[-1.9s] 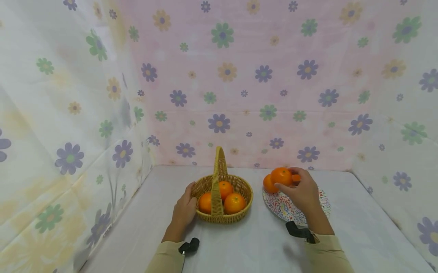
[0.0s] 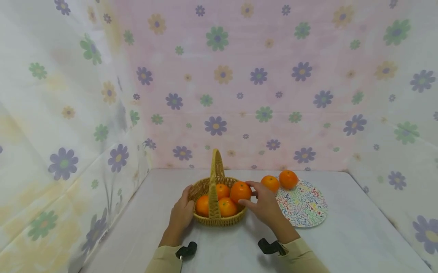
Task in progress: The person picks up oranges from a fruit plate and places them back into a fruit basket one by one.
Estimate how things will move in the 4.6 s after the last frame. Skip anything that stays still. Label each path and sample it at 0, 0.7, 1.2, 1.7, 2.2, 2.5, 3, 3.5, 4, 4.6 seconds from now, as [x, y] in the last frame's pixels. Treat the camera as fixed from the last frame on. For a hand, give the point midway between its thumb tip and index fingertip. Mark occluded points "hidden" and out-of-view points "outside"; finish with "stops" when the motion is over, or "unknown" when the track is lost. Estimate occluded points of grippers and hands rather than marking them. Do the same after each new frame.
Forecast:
right hand: [238, 192] [237, 192] [237, 194] [235, 193] [235, 193] [234, 193] [235, 194] [252, 187] [267, 186] [267, 187]

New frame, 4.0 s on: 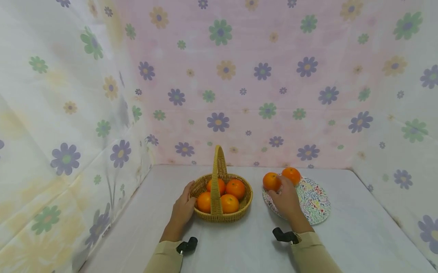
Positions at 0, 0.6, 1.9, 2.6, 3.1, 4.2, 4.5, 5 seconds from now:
orange: [272, 182] [271, 184] [270, 184] [262, 179] [256, 180] [244, 188] stops
right hand: [270, 184] [270, 184] [267, 182] [260, 178] [253, 178] [242, 187] [240, 189] [239, 190]

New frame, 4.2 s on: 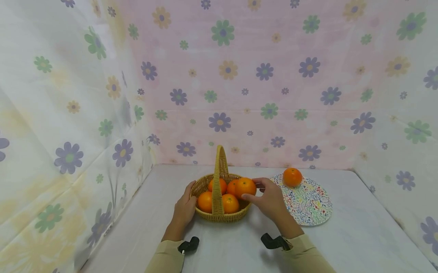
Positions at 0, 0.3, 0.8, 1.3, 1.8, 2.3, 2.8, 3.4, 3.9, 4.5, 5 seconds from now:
orange: [246, 188] [243, 189] [243, 190] [243, 190] [241, 189] [231, 185] [222, 184] stops
right hand: [243, 187] [241, 189] [241, 190] [241, 191] [239, 189] [229, 184] [222, 185] [229, 184] [247, 175] [279, 170] [287, 177]

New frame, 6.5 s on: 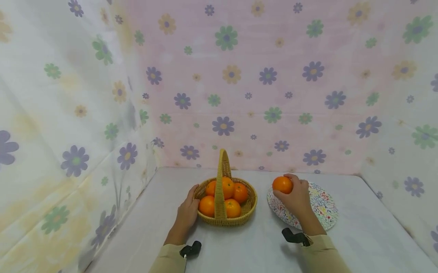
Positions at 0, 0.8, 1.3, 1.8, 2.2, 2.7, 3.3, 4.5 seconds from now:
orange: [282, 187] [269, 181] [270, 181] [263, 184] [257, 190] [250, 194] [245, 196] [245, 196]
right hand: [276, 184] [265, 181] [263, 179] [258, 185] [250, 189] [243, 193] stops

